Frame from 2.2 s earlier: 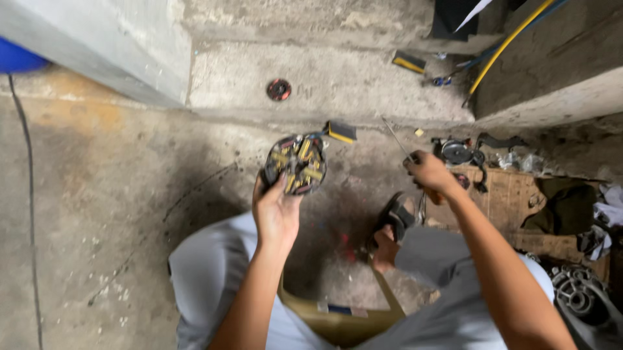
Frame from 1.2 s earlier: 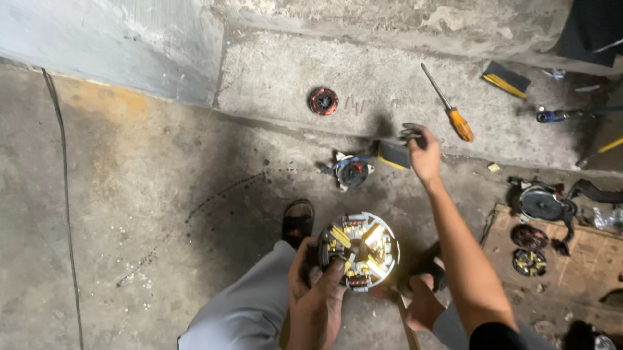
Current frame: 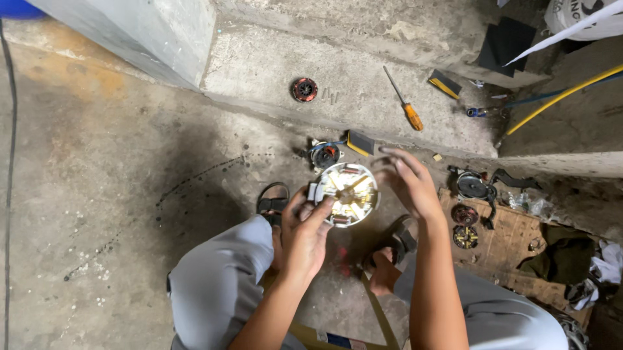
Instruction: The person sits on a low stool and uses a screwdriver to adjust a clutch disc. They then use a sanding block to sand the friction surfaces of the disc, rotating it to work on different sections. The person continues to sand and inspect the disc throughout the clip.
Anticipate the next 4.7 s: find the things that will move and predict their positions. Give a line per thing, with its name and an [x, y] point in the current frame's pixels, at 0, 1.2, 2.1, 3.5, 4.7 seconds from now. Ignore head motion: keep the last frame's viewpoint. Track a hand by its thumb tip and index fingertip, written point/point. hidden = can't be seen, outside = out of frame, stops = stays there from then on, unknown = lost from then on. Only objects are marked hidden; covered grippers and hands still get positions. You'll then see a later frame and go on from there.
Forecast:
round metal disc with brass holders: [347, 194] [334, 170] [384, 234] [388, 244] [401, 263]
gray and yellow sanding pad: [360, 143] [387, 146] [458, 276] [424, 239] [433, 288]
left hand: [327, 202]/[319, 190] [332, 184]/[321, 167] [370, 253]/[365, 219] [386, 262]/[381, 231] [394, 277]/[387, 235]
right hand: [395, 160]/[382, 149] [401, 139]/[400, 131] [467, 312]/[473, 266] [412, 277]/[408, 270] [441, 273]/[428, 253]

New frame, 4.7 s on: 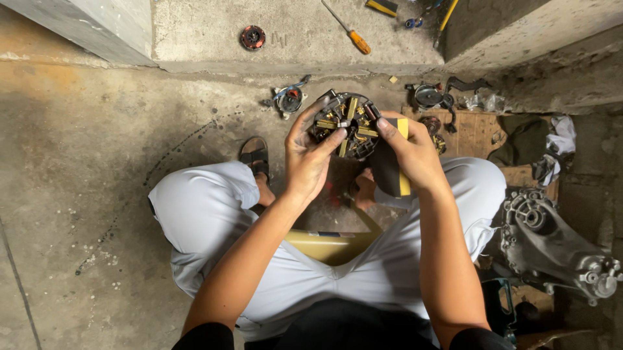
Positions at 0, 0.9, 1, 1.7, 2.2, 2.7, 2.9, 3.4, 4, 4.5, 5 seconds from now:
gray and yellow sanding pad: [391, 160] [389, 163] [388, 164] [388, 166] [388, 161] [386, 163] [383, 164] [377, 163] [370, 162] [364, 169] [368, 168]
left hand: [342, 134]/[329, 100] [347, 136]/[345, 114] [346, 135]/[347, 116] [342, 140]/[341, 119] [344, 135]/[339, 118] [349, 139]/[337, 121] [343, 134]/[335, 119] [334, 130]/[326, 112] [337, 132]/[329, 119] [342, 137]/[337, 108] [340, 135]/[342, 120]
right hand: [380, 122]/[371, 117] [387, 123]/[374, 117] [384, 127]/[371, 122] [388, 129]/[371, 123] [387, 124]/[373, 116] [389, 127]/[375, 118] [383, 128]/[372, 120] [372, 129]/[366, 123] [371, 127]/[361, 118] [375, 128]/[357, 125] [379, 127]/[361, 122]

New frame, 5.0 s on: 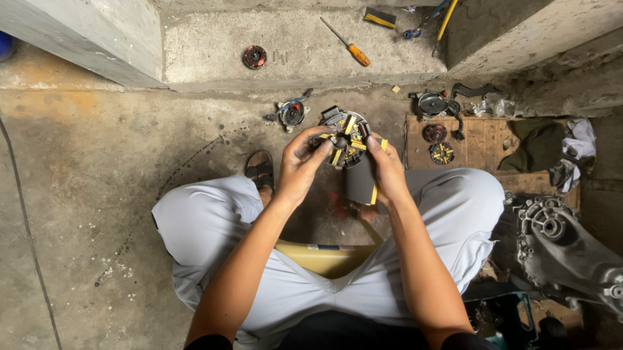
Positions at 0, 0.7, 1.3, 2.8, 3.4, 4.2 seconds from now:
round metal disc with brass holders: [343, 139] [327, 136] [321, 144] [330, 148] [329, 151] [368, 221]
gray and yellow sanding pad: [361, 178] [372, 165] [360, 152] [365, 152] [369, 154] [386, 255]
left hand: [330, 145]/[331, 131] [323, 141]/[319, 130] [331, 148]/[327, 138] [336, 157]/[332, 145] [335, 160]/[334, 149] [361, 237]/[365, 225]
right hand: [370, 136]/[353, 132] [371, 144]/[371, 128] [360, 150]/[360, 144] [367, 149]/[365, 142] [372, 151]/[369, 144] [381, 226]/[378, 194]

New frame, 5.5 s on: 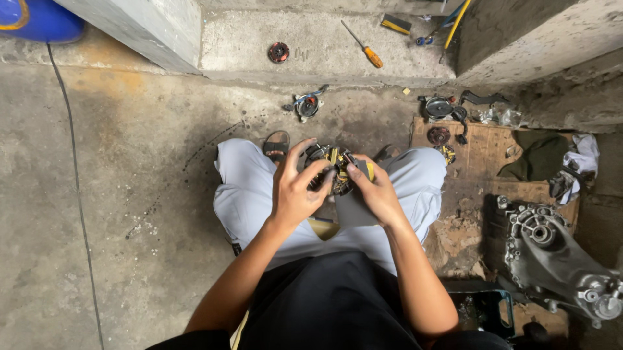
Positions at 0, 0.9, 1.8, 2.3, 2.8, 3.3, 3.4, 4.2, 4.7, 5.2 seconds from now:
gray and yellow sanding pad: [355, 199] [355, 203] [341, 202] [350, 179] [348, 185] [350, 182] [351, 181] [357, 182] [377, 174] [356, 187]
left hand: [332, 174]/[326, 159] [333, 173]/[329, 159] [331, 171]/[328, 158] [331, 178]/[335, 164] [330, 179]/[332, 168] [333, 185]/[328, 173] stops
right hand: [350, 167]/[344, 161] [358, 170]/[350, 164] [346, 186]/[347, 174] [347, 183]/[348, 174] [345, 185]/[349, 172] [342, 196]/[344, 177] [344, 195]/[344, 177] [350, 198]/[343, 178] [378, 183]/[371, 163] [352, 195]/[344, 180]

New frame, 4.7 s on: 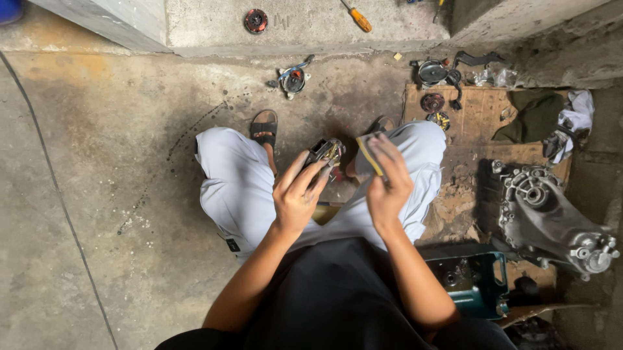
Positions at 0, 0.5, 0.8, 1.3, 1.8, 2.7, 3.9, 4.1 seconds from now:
gray and yellow sanding pad: [373, 156] [351, 173] [353, 170] [358, 159] [358, 163] [357, 173] stops
right hand: [374, 165]/[365, 145] [347, 182]/[338, 167] [354, 179]/[346, 164] [353, 162]/[353, 150] [348, 169]/[350, 157] [346, 189]/[339, 171] [343, 193]/[332, 174] [339, 195]/[330, 175]

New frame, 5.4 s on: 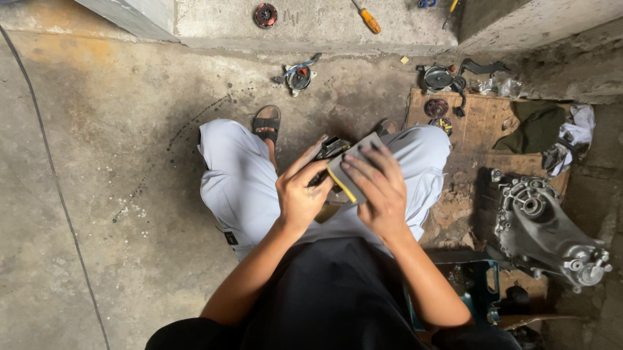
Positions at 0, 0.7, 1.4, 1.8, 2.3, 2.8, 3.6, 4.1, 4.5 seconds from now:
gray and yellow sanding pad: [359, 166] [358, 168] [358, 158] [357, 152] [358, 156] [361, 153] [357, 156] [355, 157] [381, 151]
left hand: [333, 170]/[328, 157] [328, 173]/[326, 159] [326, 167]/[323, 156] [328, 158]/[325, 148] [329, 160]/[329, 150] [329, 163]/[325, 153] [328, 163]/[327, 150] [327, 162]/[325, 152] [334, 160]/[327, 154]
right hand: [359, 183]/[348, 162] [353, 186]/[340, 170] [350, 174]/[340, 157] [352, 168]/[340, 151] [356, 175]/[341, 156] [356, 170]/[343, 152] [352, 173]/[339, 156] [349, 174]/[340, 157] [390, 165]/[375, 143]

